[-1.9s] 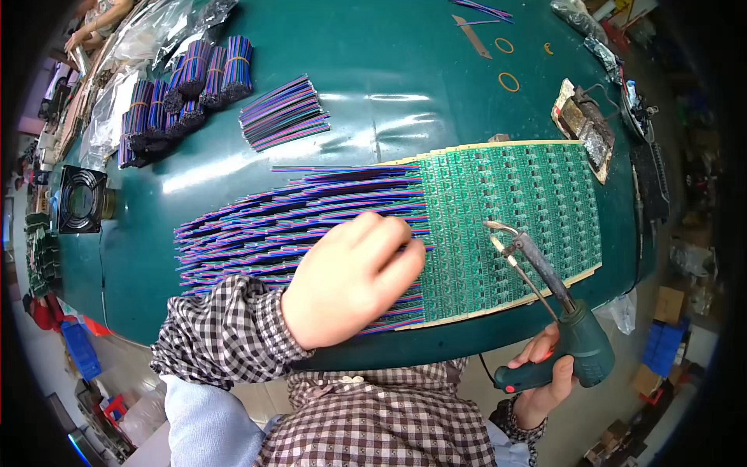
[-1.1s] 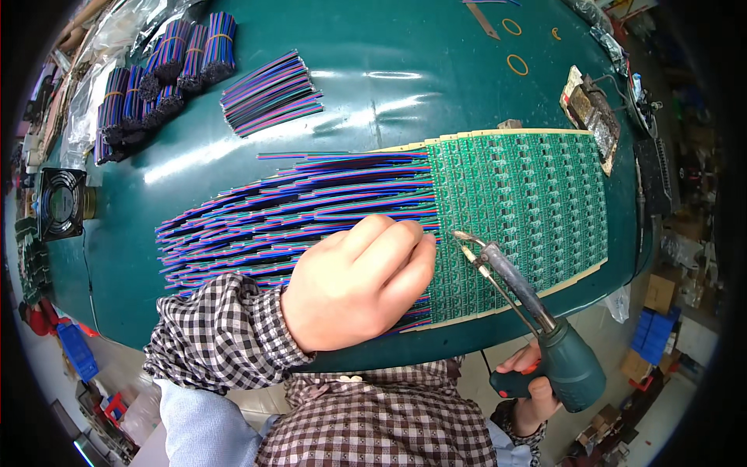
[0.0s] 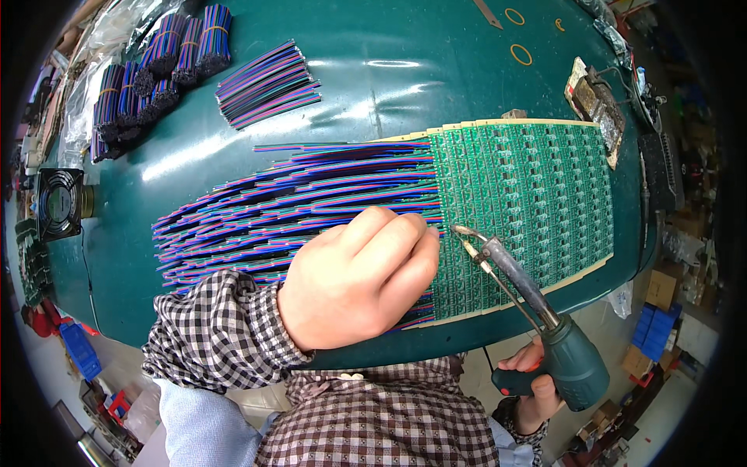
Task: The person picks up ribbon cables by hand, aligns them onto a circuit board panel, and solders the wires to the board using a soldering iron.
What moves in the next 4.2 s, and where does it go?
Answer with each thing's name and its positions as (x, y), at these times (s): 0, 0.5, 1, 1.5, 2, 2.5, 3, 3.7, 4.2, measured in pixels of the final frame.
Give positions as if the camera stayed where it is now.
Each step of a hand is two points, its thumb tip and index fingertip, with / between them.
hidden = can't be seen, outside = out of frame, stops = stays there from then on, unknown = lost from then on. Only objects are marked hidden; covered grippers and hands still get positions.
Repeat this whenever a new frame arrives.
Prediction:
green soldering gun: (559, 334) (556, 333) (559, 333) (555, 335) (559, 335) (556, 336) (551, 336) (579, 321) (589, 288)
multicolored ribbon cable: (441, 232) (442, 231) (442, 231) (442, 232) (441, 232) (442, 233) (441, 234) (440, 233) (376, 240)
left hand: (401, 274)/(428, 234) (402, 272)/(429, 233) (400, 272)/(429, 231) (402, 273)/(429, 232) (401, 274)/(428, 233) (404, 273)/(428, 233) (405, 273)/(428, 234) (403, 276)/(430, 234) (279, 121)/(285, 103)
right hand: (540, 381)/(528, 339) (535, 380)/(530, 331) (536, 382)/(532, 332) (535, 381)/(529, 335) (537, 382)/(531, 333) (535, 385)/(527, 338) (532, 384)/(528, 334) (571, 367)/(547, 319) (594, 328)/(568, 295)

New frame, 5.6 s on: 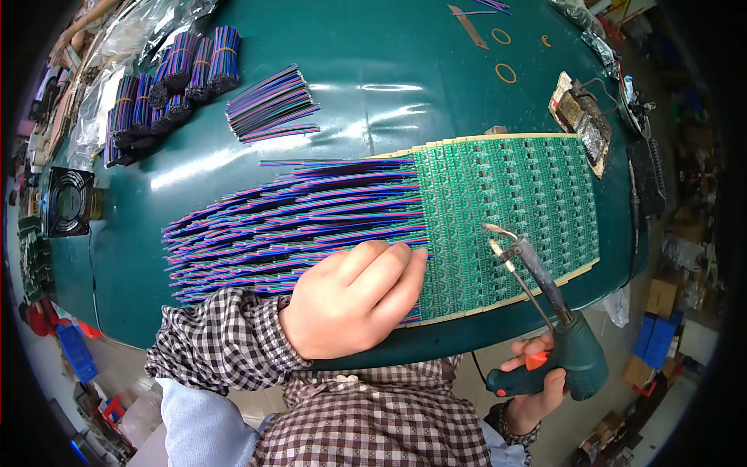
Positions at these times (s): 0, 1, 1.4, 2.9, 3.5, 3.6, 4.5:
green soldering gun: (568, 329) (536, 343) (540, 342) (540, 346) (538, 346) (538, 346) (544, 348)
right hand: (564, 371)/(546, 329) (514, 387)/(514, 342) (525, 388)/(523, 342) (522, 390)/(518, 345) (518, 391)/(516, 346) (517, 391)/(515, 346) (526, 392)/(521, 347)

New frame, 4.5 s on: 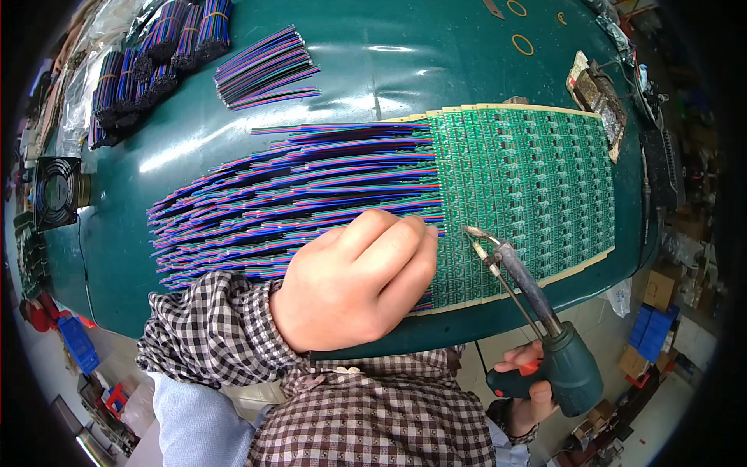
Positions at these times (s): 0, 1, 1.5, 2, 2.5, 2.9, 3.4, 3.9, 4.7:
green soldering gun: (558, 340) (550, 340) (550, 340) (550, 340) (557, 338) (584, 289) (576, 278) (576, 266) (590, 262)
multicolored ribbon cable: (441, 232) (441, 233) (441, 233) (441, 233) (442, 234) (439, 233) (373, 249) hidden hidden
multicolored ribbon cable: hidden hidden hidden hidden hidden hidden hidden (301, 86) (285, 62)
left hand: (399, 273)/(430, 231) (398, 271)/(427, 232) (399, 272)/(426, 231) (399, 273)/(426, 231) (402, 272)/(430, 232) (397, 271)/(428, 232) (298, 190)/(329, 173) (297, 93)/(284, 90) (269, 39)/(274, 31)
right hand: (539, 387)/(533, 337) (525, 388)/(521, 340) (529, 387)/(522, 342) (527, 386)/(515, 346) (536, 392)/(526, 348) (592, 330)/(554, 288) (577, 316)/(547, 280) (577, 304)/(550, 265) (592, 284)/(561, 251)

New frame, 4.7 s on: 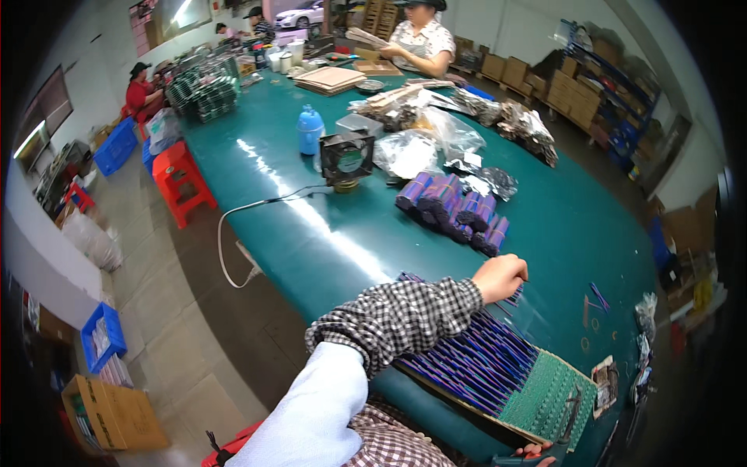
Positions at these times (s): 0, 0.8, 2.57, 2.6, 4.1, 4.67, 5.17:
green soldering gun: (560, 446) (548, 455) outside outside outside outside outside
multicolored ribbon cable: (514, 292) (541, 334) (518, 394) stops
left hand: (518, 279)/(521, 277) (543, 339)/(543, 334) (496, 399)/(517, 390) stops
right hand: (556, 457)/(546, 440) outside/(534, 451) outside outside outside outside outside

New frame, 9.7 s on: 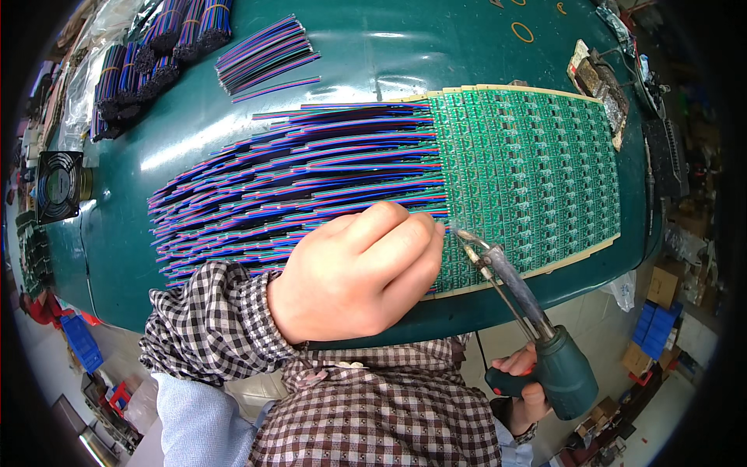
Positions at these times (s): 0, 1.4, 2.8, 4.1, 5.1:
green soldering gun: (552, 343) (586, 319) (561, 346) (557, 346) (553, 347)
multicolored ribbon cable: (447, 228) (377, 223) hidden hidden hidden
multicolored ribbon cable: (277, 88) (296, 86) (447, 247) stops
left hand: (399, 267)/(433, 230) (294, 82)/(288, 77) (403, 284)/(432, 242) (406, 281)/(432, 245) (408, 280)/(432, 245)
right hand: (527, 390)/(524, 341) (579, 360)/(559, 318) (537, 394)/(533, 344) (531, 393)/(529, 342) (529, 395)/(528, 341)

